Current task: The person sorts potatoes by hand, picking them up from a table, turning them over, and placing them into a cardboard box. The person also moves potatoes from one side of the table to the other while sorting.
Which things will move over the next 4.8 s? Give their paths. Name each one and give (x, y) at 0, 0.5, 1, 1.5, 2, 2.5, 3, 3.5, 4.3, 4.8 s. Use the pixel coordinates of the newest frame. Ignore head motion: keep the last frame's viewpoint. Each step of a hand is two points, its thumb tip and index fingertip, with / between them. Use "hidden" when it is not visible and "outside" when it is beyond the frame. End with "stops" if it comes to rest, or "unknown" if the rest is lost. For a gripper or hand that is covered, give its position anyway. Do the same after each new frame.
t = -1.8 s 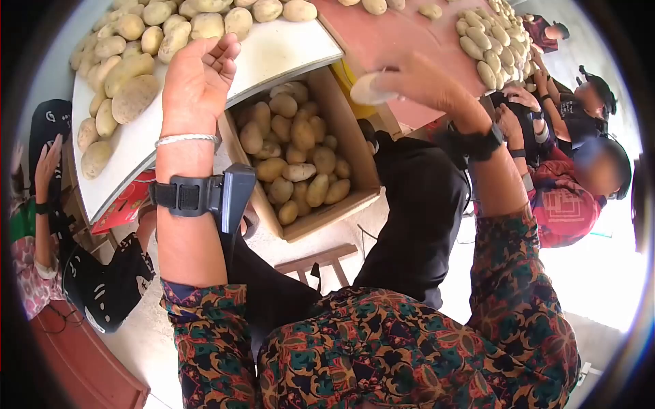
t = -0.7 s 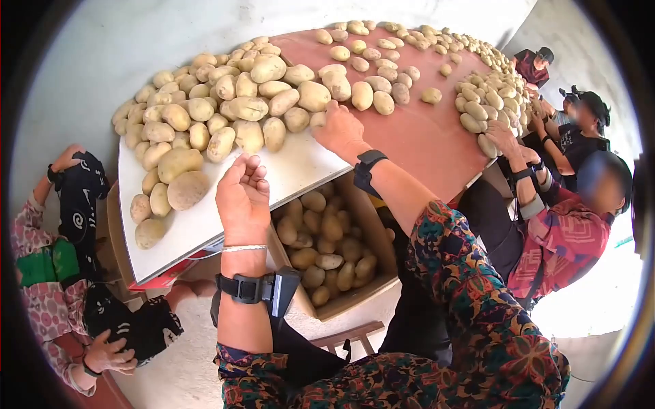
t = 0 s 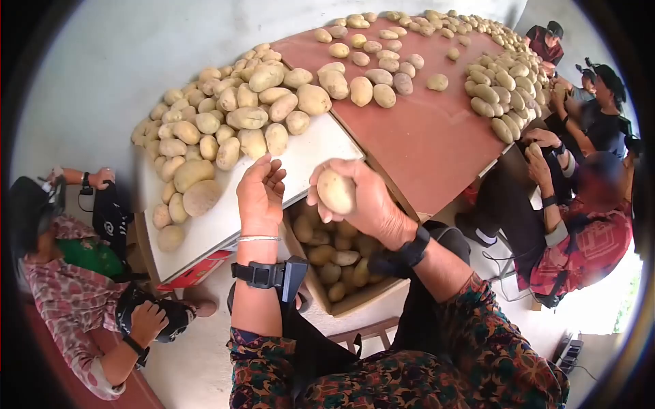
smooth round tan potato: (336, 190) (386, 184) (401, 181) (413, 171) (413, 180) (395, 177) (392, 165) (383, 221) (395, 170) (400, 166)
oblong yellowish potato: (228, 153) (216, 146) (241, 160) (321, 255) hidden hidden hidden hidden hidden hidden
oval tan potato: (276, 138) (276, 138) (276, 138) (276, 138) (276, 138) (278, 137) (274, 166) (296, 201) (303, 240) (303, 204)
left hand: (267, 164)/(269, 155) (232, 157)/(221, 147) (232, 153)/(227, 150) (307, 237)/(316, 238) (300, 240)/(297, 236) (286, 144)/(281, 122) (264, 159)/(269, 156) (278, 197)/(287, 189) (302, 234)/(298, 227) (296, 219)/(289, 213)
right hand: (338, 157)/(316, 182) (389, 160)/(370, 171) (406, 155)/(384, 166) (422, 148)/(401, 155) (424, 156)/(401, 166) (400, 149)/(381, 164) (398, 138)/(379, 151) (371, 193)/(361, 211) (393, 140)/(380, 150) (403, 139)/(388, 147)

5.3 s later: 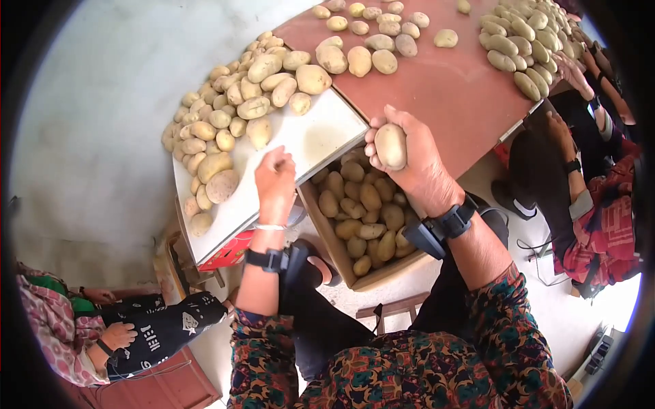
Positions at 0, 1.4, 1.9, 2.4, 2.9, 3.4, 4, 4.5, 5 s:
smooth round tan potato: (391, 146) (391, 155) (383, 153) (377, 148) (323, 190) (301, 185) (285, 180) (286, 184) (298, 182)
greenish scuffed potato: (254, 107) (298, 219) (328, 181) hidden hidden hidden hidden hidden hidden
long pinkish potato: (283, 92) (283, 92) (283, 92) (283, 92) (283, 92) (283, 92) (280, 101) (299, 107) (337, 86)
pale yellow oblong potato: (300, 103) (300, 103) (300, 103) (300, 103) (300, 103) (300, 103) (304, 115) (318, 126) (362, 120)
left hand: (289, 161)/(284, 149) (281, 204)/(300, 207) (311, 195)/(322, 193) (319, 193)/(322, 189) (304, 163)/(333, 169) (282, 170)/(301, 171) (269, 170)/(281, 168) (270, 172)/(280, 171) (284, 168)/(299, 165)
right hand: (391, 108)/(378, 124) (385, 129)/(381, 131) (380, 129)/(375, 132) (373, 124)/(368, 127) (316, 151)/(313, 144) (314, 79)/(320, 84) (280, 103)/(276, 90) (289, 118)/(294, 97) (355, 82)/(329, 93)

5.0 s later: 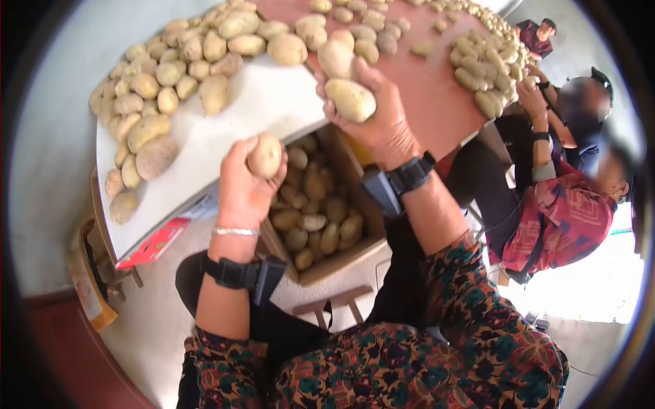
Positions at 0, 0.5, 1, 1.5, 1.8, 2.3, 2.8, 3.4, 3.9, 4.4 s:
smooth round tan potato: (264, 156) (299, 172) hidden hidden hidden hidden hidden hidden hidden hidden
long pinkish potato: (336, 58) (374, 74) (355, 83) (293, 174) hidden hidden hidden hidden hidden hidden
pale yellow oblong potato: (350, 99) (379, 105) (379, 121) (360, 155) (372, 110) (344, 147) hidden hidden hidden hidden
large scarred potato: (214, 94) (214, 94) (214, 94) (214, 94) (214, 94) (214, 94) (214, 94) (216, 84) (294, 104) (311, 102)
left hand: (251, 137)/(268, 137) (307, 163)/(304, 156) (288, 117)/(293, 120) (299, 176)/(294, 165) (286, 161)/(278, 150) (290, 132)/(284, 126) (273, 144)/(266, 135) (232, 96)/(215, 76) (260, 90)/(293, 94) (274, 97)/(290, 91)
right hand: (367, 58)/(330, 62) (380, 68)/(363, 56) (391, 67)/(361, 78) (331, 136)/(329, 136) (399, 73)/(367, 80) (347, 168)/(347, 153) (346, 105)/(339, 111) (362, 92)/(354, 97) (350, 100)/(334, 100) (334, 109)/(320, 84)

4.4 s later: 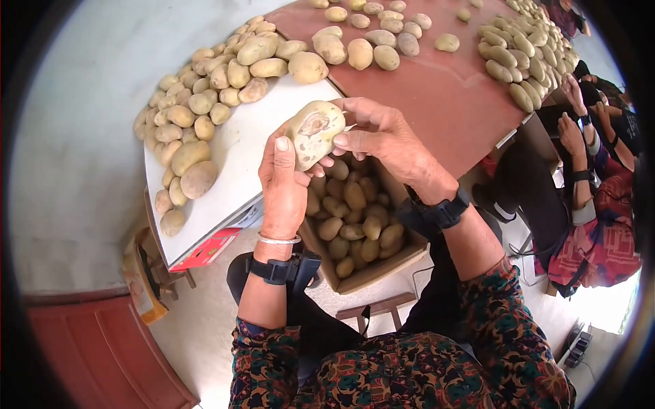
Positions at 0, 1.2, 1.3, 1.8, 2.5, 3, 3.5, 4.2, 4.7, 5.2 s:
large scarred potato: (314, 133) (362, 132) (370, 129) (382, 187) (380, 199) stops
large round brown potato: (199, 179) (199, 174) (200, 173) (190, 174) (288, 159) (356, 155) (366, 171) stops
large yellow potato: (190, 156) (190, 156) (190, 156) (190, 156) (190, 156) (190, 156) (190, 156) (190, 156) (196, 154) (226, 147)
left hand: (277, 135)/(300, 121) (203, 181)/(193, 163) (202, 184)/(188, 163) (205, 179)/(178, 171) (273, 155)/(287, 143) (285, 135)/(284, 130) (273, 142)/(270, 136) (219, 156)/(212, 149) (190, 170)/(184, 144) (234, 166)/(216, 141)
right hand: (337, 138)/(327, 110) (371, 99)/(364, 122) (378, 99)/(369, 119) (373, 177)/(374, 168) (321, 160)/(316, 146) (346, 156)/(353, 150) (368, 128)/(368, 125) (364, 124)/(364, 123) (360, 129)/(357, 128) (355, 135)/(353, 133)

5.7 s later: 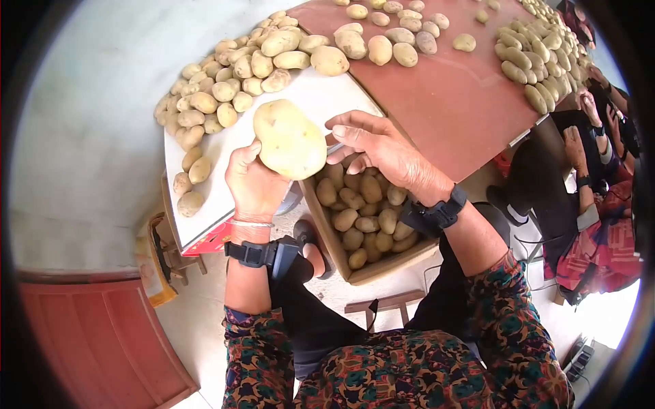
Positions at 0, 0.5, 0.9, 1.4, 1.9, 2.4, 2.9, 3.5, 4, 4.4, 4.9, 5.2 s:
large yellow potato: (290, 139) (331, 146) (358, 149) (353, 186) (328, 178) (328, 178) (328, 178) (328, 178) (328, 178) (328, 178) (328, 178) hidden
large plump tan potato: (330, 60) (330, 60) (330, 60) (330, 60) (330, 60) (329, 62) (329, 71) (323, 92) (366, 156) (360, 248) stops
left hand: (252, 145)/(279, 119) (291, 145)/(298, 127) (237, 152)/(244, 142) (213, 154)/(217, 143) (266, 156)/(275, 143) (259, 156)/(267, 142) (256, 153)/(262, 139) (257, 147)/(262, 135) (259, 145)/(267, 133) (252, 147)/(260, 135) (261, 150)/(270, 138) (259, 150)/(265, 136)
right hand: (337, 129)/(329, 132) (331, 144)/(331, 147) (361, 134)/(340, 135) (345, 194)/(354, 180) (359, 171)/(365, 164) (315, 60)/(320, 48) (307, 75)/(319, 53) (317, 116)/(317, 82) (344, 178)/(352, 154) (380, 222)/(367, 204) (292, 73)/(309, 60) (265, 59)/(267, 38)

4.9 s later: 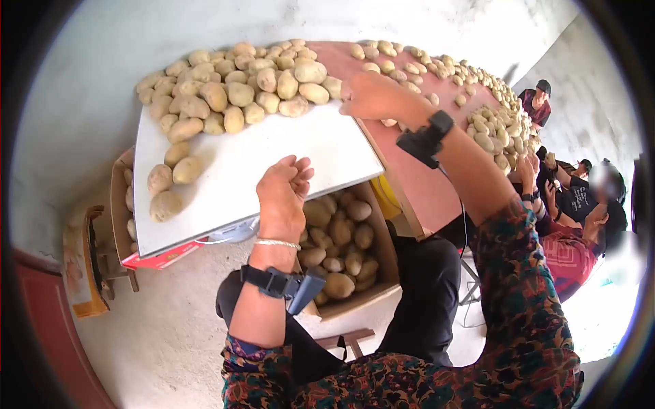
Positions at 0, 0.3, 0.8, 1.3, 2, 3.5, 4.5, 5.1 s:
small golden potato: (233, 120) (233, 120) (234, 122) (245, 132) stops
long tan potato: (314, 93) (314, 93) (314, 93) (314, 93) (278, 103) (298, 140) stops
large pale greenish potato: (310, 73) (310, 73) (310, 73) (310, 73) (310, 73) (301, 95) (340, 148) (340, 138)
small pale yellow potato: (268, 102) (268, 102) (256, 117) (264, 121) (276, 127) stops
left hand: (290, 168)/(294, 159) (289, 167)/(292, 156) (270, 165)/(270, 155) (253, 168)/(244, 165) (256, 170)/(249, 179) (304, 169)/(300, 176) (316, 167)/(314, 171) (302, 164)/(308, 167)
right hand: (347, 109)/(363, 104) (304, 82)/(309, 63) (220, 115)/(223, 84) (248, 127)/(250, 116) (281, 116)/(278, 91) (292, 110)/(307, 84) (339, 167)/(329, 141) (326, 92)/(332, 81)

